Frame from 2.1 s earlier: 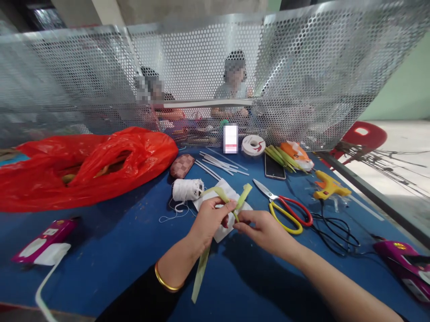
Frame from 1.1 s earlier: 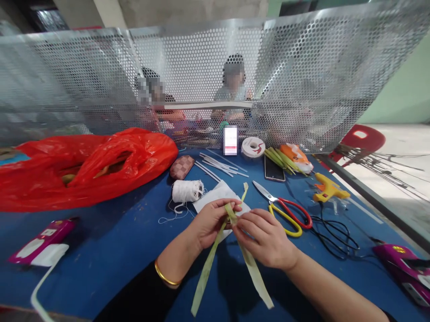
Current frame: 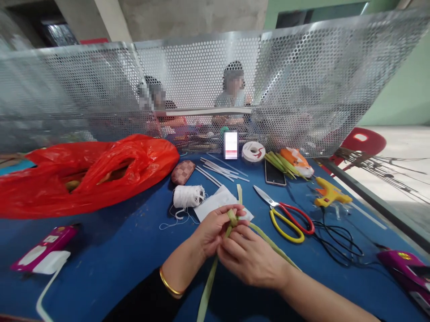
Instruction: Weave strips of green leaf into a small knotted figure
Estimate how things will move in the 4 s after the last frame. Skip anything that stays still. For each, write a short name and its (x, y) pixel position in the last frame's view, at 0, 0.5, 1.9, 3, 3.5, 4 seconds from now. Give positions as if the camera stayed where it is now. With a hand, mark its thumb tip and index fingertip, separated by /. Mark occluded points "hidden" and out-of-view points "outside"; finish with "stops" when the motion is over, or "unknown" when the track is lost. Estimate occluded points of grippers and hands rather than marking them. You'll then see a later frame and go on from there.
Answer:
woven green leaf strips: (233, 221) (239, 222) (233, 218) (241, 230) (238, 229) (234, 219)
left hand: (239, 212)/(240, 207) (243, 213)/(246, 212) (233, 209)/(240, 208) (252, 224)/(254, 229) (246, 224)/(248, 225) (241, 214)/(241, 207)
right hand: (224, 254)/(217, 249) (254, 215)/(251, 217) (250, 223)/(247, 220) (246, 214)/(246, 229) (256, 233)/(252, 236) (284, 210)/(266, 208)

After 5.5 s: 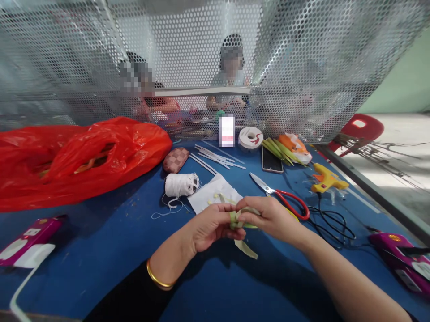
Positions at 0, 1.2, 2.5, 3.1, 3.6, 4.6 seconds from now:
woven green leaf strips: (236, 220) (236, 215) (237, 212) (235, 211) stops
left hand: (247, 218)/(247, 215) (231, 207)/(245, 209) (238, 199)/(246, 205) (238, 202)/(242, 201) (241, 204)/(245, 204) (229, 191)/(242, 198)
right hand: (237, 215)/(234, 215) (240, 203)/(236, 208) (243, 202)/(239, 199) (242, 203)/(238, 201) (244, 202)/(239, 201) (241, 207)/(239, 200)

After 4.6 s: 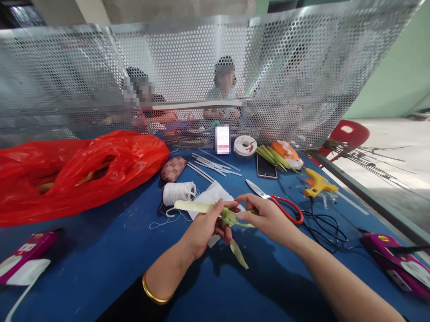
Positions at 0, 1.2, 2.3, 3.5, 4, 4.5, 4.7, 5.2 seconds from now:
woven green leaf strips: (229, 217) (220, 220) (225, 228) (228, 219) stops
left hand: (224, 199)/(238, 204) (214, 194)/(213, 207) (218, 196)/(215, 209) (232, 204)/(226, 215) (229, 204)/(223, 215) (229, 205)/(227, 209) (225, 204)/(225, 211) (227, 204)/(228, 213)
right hand: (236, 213)/(235, 207) (229, 220)/(231, 229) (221, 240)/(223, 226) (233, 221)/(238, 222) (237, 214)/(239, 223) (224, 230)/(230, 219) (225, 231)/(221, 217) (229, 227)/(226, 225)

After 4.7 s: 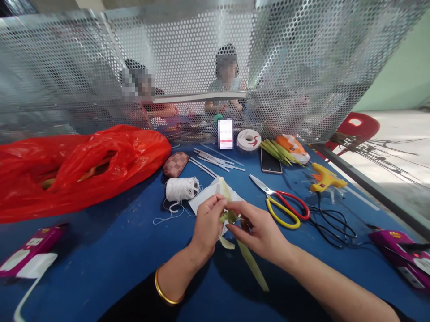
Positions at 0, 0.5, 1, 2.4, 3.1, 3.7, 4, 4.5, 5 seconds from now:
woven green leaf strips: (230, 216) (233, 216) (239, 213) (234, 209) (233, 208) (234, 210) (235, 212) (241, 218) (244, 221)
left hand: (230, 200)/(229, 206) (232, 199)/(232, 209) (238, 199)/(238, 218) (244, 207)/(240, 204) (244, 210)/(239, 210) (243, 207)/(241, 218) (247, 217)/(243, 224) (249, 211)/(253, 228) (253, 227)/(258, 238)
right hand: (229, 227)/(225, 213) (233, 222)/(231, 221) (237, 219)/(235, 217) (235, 217)/(242, 208) (239, 205)/(244, 213) (244, 202)/(252, 213) (245, 203)/(253, 212) (237, 206)/(239, 214) (238, 206)/(246, 214)

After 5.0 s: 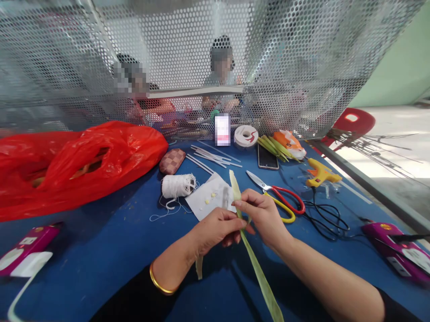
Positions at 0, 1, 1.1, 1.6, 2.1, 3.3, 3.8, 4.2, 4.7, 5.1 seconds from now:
woven green leaf strips: (239, 216) (235, 217) (235, 216) (226, 202) (224, 200) (235, 207) (236, 213) (236, 213) (228, 199) (228, 200)
left hand: (248, 222)/(254, 233) (246, 220)/(245, 230) (247, 220)/(244, 230) (237, 202)/(233, 208) (236, 202)/(231, 212) (242, 205)/(245, 216) (247, 219)/(249, 235) (251, 221)/(250, 233) (237, 200)/(233, 209) (236, 201)/(233, 213)
right hand: (233, 202)/(241, 210) (237, 198)/(254, 211) (236, 197)/(254, 211) (235, 203)/(242, 214) (237, 206)/(247, 219) (240, 191)/(247, 208) (229, 206)/(237, 215) (232, 201)/(234, 209) (233, 207)/(238, 218) (238, 207)/(247, 219)

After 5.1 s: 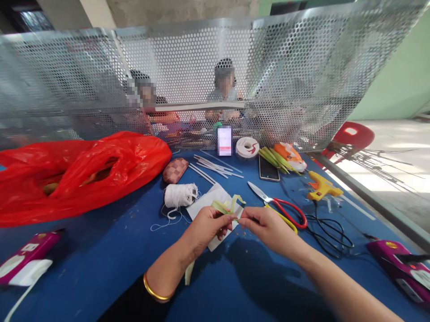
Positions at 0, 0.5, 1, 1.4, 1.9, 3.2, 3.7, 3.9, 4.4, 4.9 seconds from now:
woven green leaf strips: (230, 212) (235, 213) (236, 211) (237, 211) (238, 211) (231, 211) (234, 222) (234, 221) (237, 221) (239, 224)
left hand: (238, 212)/(235, 225) (237, 217)/(234, 204) (243, 221)/(239, 207) (238, 215)/(235, 214) (243, 221)/(238, 225) (241, 216)/(236, 221) (247, 223)/(244, 234) (245, 219)/(245, 227) (249, 225)/(244, 242) (250, 229)/(248, 241)
right hand: (240, 219)/(249, 231) (229, 219)/(232, 222) (233, 214)/(237, 223) (233, 216)/(235, 216) (237, 213)/(239, 216) (238, 213)/(238, 219) (239, 210)/(242, 220) (240, 204)/(241, 216) (235, 215)/(236, 222) (238, 212)/(237, 219)

